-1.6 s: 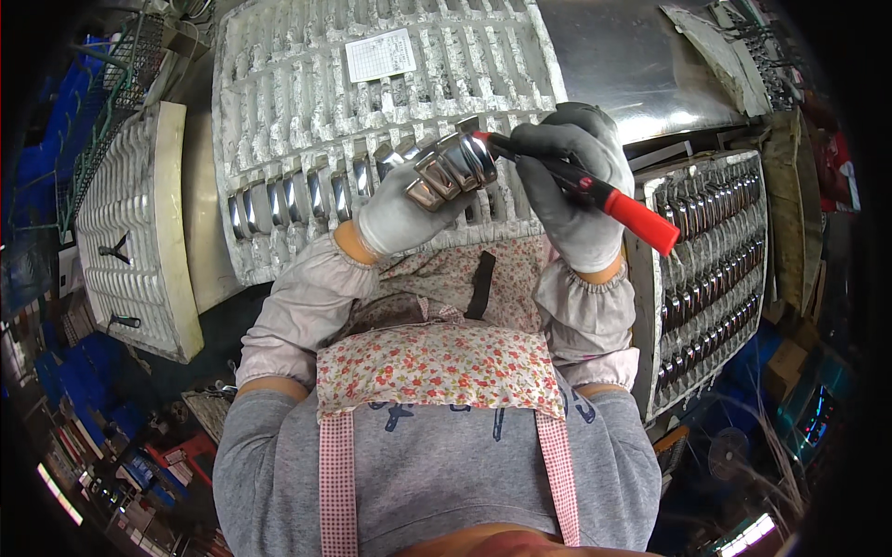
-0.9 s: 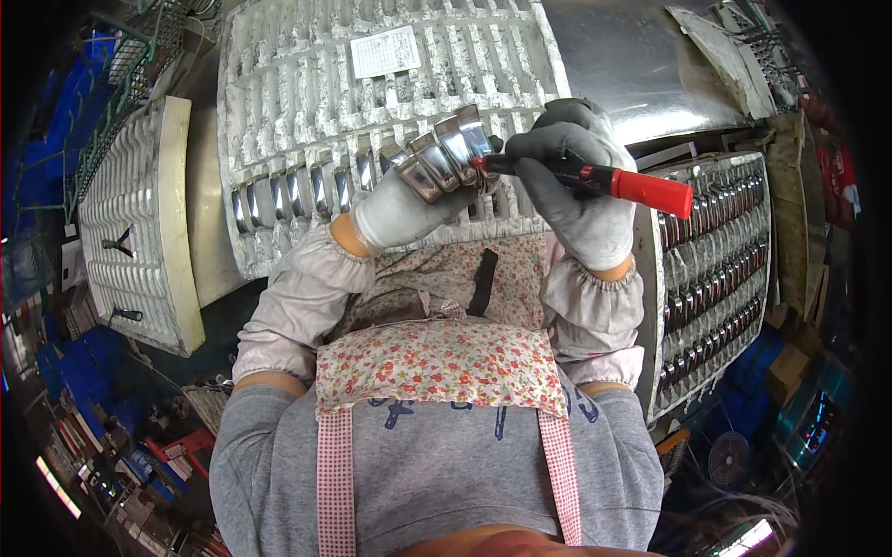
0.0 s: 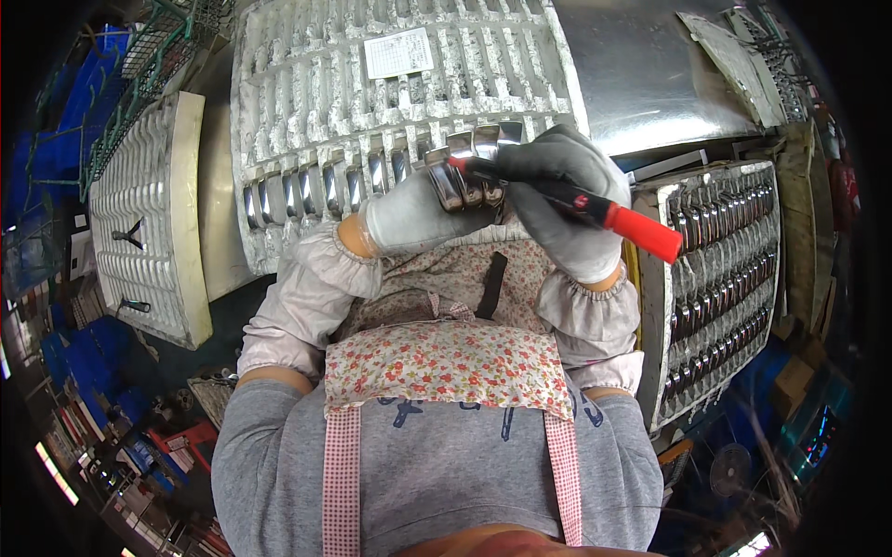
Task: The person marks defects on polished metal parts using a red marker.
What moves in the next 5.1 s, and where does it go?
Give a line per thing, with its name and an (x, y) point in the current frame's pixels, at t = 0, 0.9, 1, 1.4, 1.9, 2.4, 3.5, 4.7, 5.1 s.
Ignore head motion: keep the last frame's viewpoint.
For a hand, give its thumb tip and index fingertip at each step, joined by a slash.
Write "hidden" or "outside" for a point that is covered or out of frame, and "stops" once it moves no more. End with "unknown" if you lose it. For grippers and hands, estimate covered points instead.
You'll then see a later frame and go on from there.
red and black marker pen: (574, 202) (532, 113) (535, 113) (531, 79) (572, 74) (546, 81) (606, 101) (536, 134) (538, 142)
bunch of polished metal handles: (467, 170) (485, 188) (487, 187) (484, 155) (467, 152) (470, 165) (465, 165) (463, 150) (464, 163)
left hand: (483, 223)/(498, 171) (496, 206)/(520, 190) (499, 205)/(522, 191) (506, 181)/(528, 160) (486, 176)/(507, 170) (484, 201)/(508, 177) (484, 206)/(502, 185) (490, 210)/(500, 171) (488, 212)/(505, 173)
right hand: (502, 185)/(508, 161) (573, 94)/(494, 89) (574, 95)/(494, 90) (573, 61)/(488, 59) (530, 61)/(514, 50) (480, 89)/(474, 70) (546, 86)/(544, 76) (493, 186)/(505, 90) (491, 203)/(497, 105)

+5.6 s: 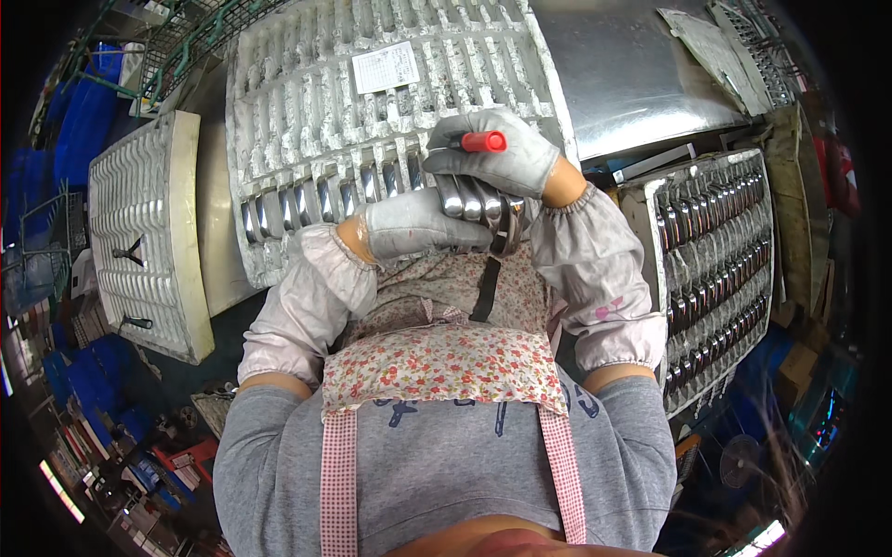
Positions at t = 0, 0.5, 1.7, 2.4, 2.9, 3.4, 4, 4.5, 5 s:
red and black marker pen: (474, 142) (550, 101) (530, 182) (487, 140) (563, 174) (553, 219) (597, 154) (561, 128) (568, 92)
bunch of polished metal handles: (478, 202) (477, 133) (430, 138) (444, 162) (448, 155) (451, 159) (443, 146) (460, 169) (463, 173)
left hand: (489, 244)/(505, 212) (427, 166)/(424, 146) (339, 74)/(458, 83) (394, 90)/(481, 129) (386, 83)/(477, 112) (386, 89)/(480, 117) (471, 184)/(480, 147) (470, 197)/(483, 167) (470, 210)/(480, 169)
right hand: (434, 170)/(437, 150) (533, 72)/(521, 82) (514, 169)/(508, 151) (440, 178)/(462, 117) (524, 155)/(534, 118) (497, 187)/(503, 168) (568, 129)/(577, 98) (512, 118)/(513, 98) (510, 89)/(508, 82)

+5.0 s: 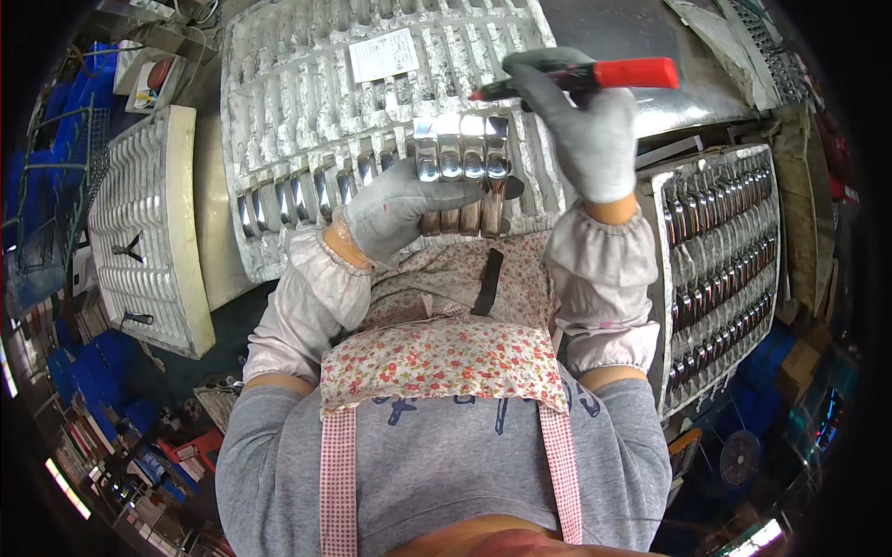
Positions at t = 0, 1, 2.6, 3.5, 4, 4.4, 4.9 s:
red and black marker pen: (574, 79) (523, 152) (600, 196) (557, 204) (534, 142) (492, 149) (501, 138)
bunch of polished metal handles: (463, 164) (459, 162) (447, 155) (449, 157) (470, 182) (471, 208) (478, 211)
left hand: (470, 203)/(481, 159) (483, 206)/(487, 164) (485, 197)/(487, 159) (492, 208)/(491, 167) (490, 207)/(508, 188) (474, 281)/(526, 262) (469, 273)/(512, 247)
right hand: (512, 76)/(509, 69) (485, 202)/(498, 120) (534, 185)/(539, 151) (496, 193)/(492, 172) (544, 127)/(508, 120) (500, 156)/(470, 153) (491, 149)/(452, 150)

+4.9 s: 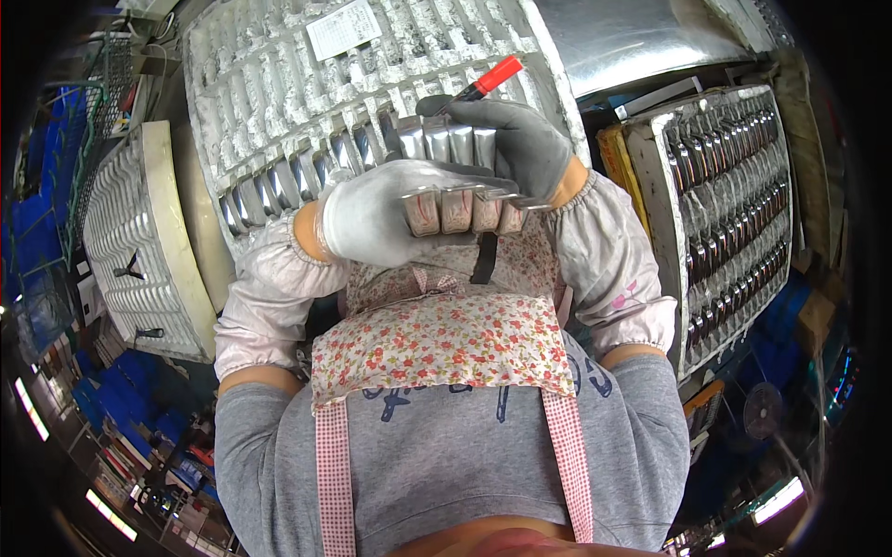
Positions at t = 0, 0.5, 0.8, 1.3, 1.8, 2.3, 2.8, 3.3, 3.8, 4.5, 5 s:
red and black marker pen: (474, 92) (483, 72) (472, 47) (434, 56) (444, 48) (448, 38) (440, 37) (445, 37) (425, 25) (438, 41) (457, 37)
bunch of polished metal handles: (457, 174) (473, 148) (455, 131) (445, 135) (456, 114) (460, 129) (430, 134) (398, 143) (404, 240) (511, 237) (512, 249)
single polished metal handle: hidden hidden hidden hidden hidden hidden hidden (459, 126) (411, 111) (438, 91) (452, 121)
left hand: (456, 242)/(498, 208) (474, 230)/(471, 89) (369, 103)/(420, 118) (432, 146)/(466, 143) (452, 127)/(468, 138) (459, 150)/(500, 166) (426, 154)/(458, 163) (434, 215)/(466, 170) (430, 202)/(445, 137) (491, 218)/(498, 145) (499, 236)/(510, 158)
right hand: (464, 105)/(423, 113) (463, 90)/(437, 86) (456, 71)/(430, 70) (427, 70)/(393, 77) (441, 67)/(406, 67) (443, 71)/(410, 62) (420, 60)/(388, 74) (436, 63)/(414, 56) (404, 52)/(381, 43) (427, 82)/(399, 35) (433, 40)/(415, 46)

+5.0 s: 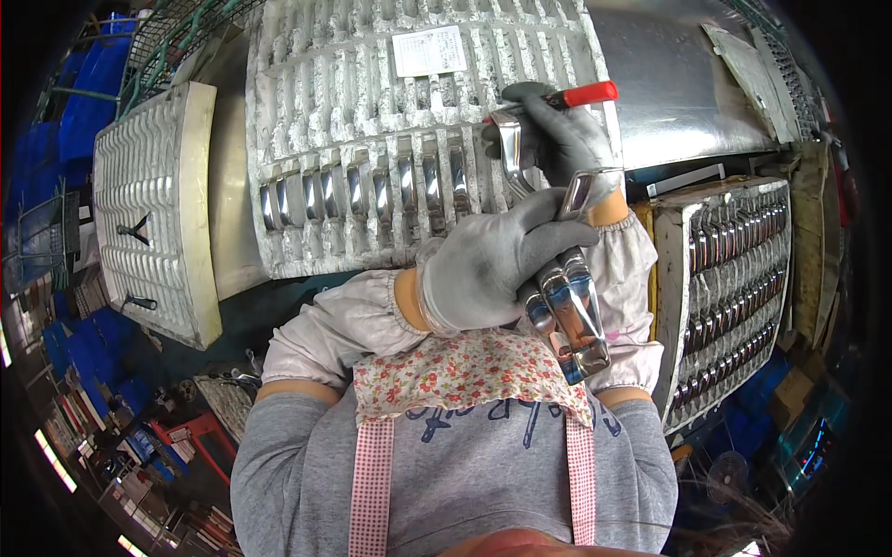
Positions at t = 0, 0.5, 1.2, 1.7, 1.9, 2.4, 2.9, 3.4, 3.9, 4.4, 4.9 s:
red and black marker pen: (552, 102) (640, 170) (625, 178) (627, 154) (639, 155) (671, 164) (610, 118) (585, 113) (583, 132) (581, 118) (576, 117)
bunch of polished metal handles: (567, 311) (557, 319) (553, 338) (562, 319) (558, 314) (520, 285) (523, 337) (573, 330) (567, 329) (513, 337) (562, 334)
single polished metal handle: (527, 178) (517, 183) (527, 204) (529, 192) (526, 190) (570, 149) (567, 191) (563, 191) (561, 192) (541, 185) (561, 190)
left hand: (554, 296)/(585, 233) (554, 287)/(577, 232) (547, 310)/(574, 259) (544, 296)/(579, 244) (545, 296)/(579, 238) (534, 307)/(539, 213) (550, 322)/(586, 277) (575, 293)/(603, 256) (564, 293)/(596, 259) (561, 296)/(573, 263) (566, 287)/(598, 254)
right hand: (532, 98)/(510, 97) (624, 151)/(612, 132) (594, 154)/(594, 133) (592, 133)/(590, 116) (609, 141)/(601, 129) (651, 172)/(661, 137) (592, 129)/(594, 106) (573, 114)/(571, 95) (545, 124)/(553, 107) (567, 115)/(558, 96) (558, 115)/(554, 92)

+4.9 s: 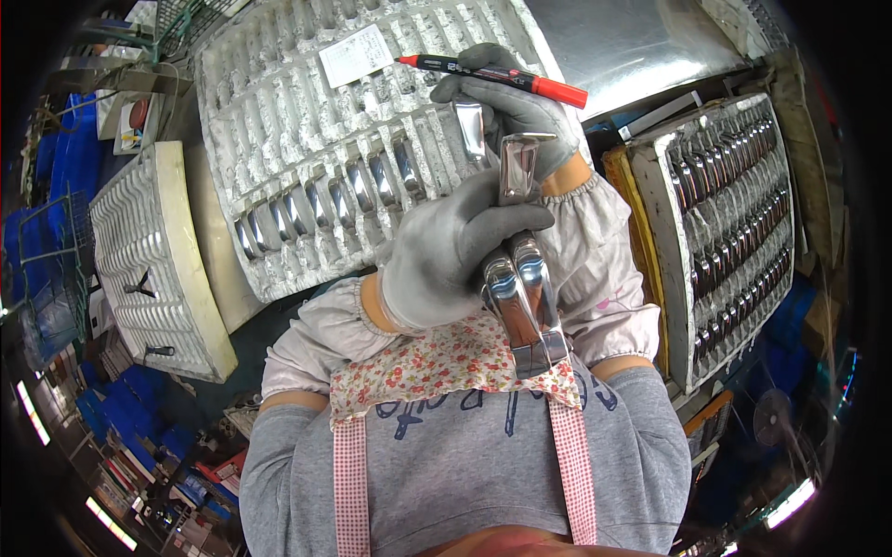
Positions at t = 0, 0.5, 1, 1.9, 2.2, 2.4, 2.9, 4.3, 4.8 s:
red and black marker pen: (493, 75) (505, 71) (579, 125) (539, 73) (506, 72) (532, 59) (528, 72) (496, 96) (567, 74)
bunch of polished metal handles: (525, 304) (441, 305) (437, 303) (444, 305) (476, 308) (425, 290) (408, 204) (430, 205) (426, 163)
single polished metal handle: (491, 153) (439, 140) (431, 136) (444, 136) (480, 157) (486, 151) (468, 174) (463, 187) (487, 168)
left hand: (524, 252)/(543, 209) (486, 242)/(488, 211) (475, 228)/(482, 205) (486, 245)/(494, 213) (495, 258)/(510, 220) (470, 238)/(463, 196) (429, 208)/(442, 177) (434, 189)/(443, 157) (421, 153)/(405, 118)
right hand: (472, 79)/(463, 58) (478, 72)/(458, 50) (494, 115)/(504, 82) (492, 64)/(480, 57) (469, 80)/(462, 67) (496, 67)/(493, 50) (468, 88)/(478, 57) (433, 115)/(439, 59) (516, 99)/(516, 31)

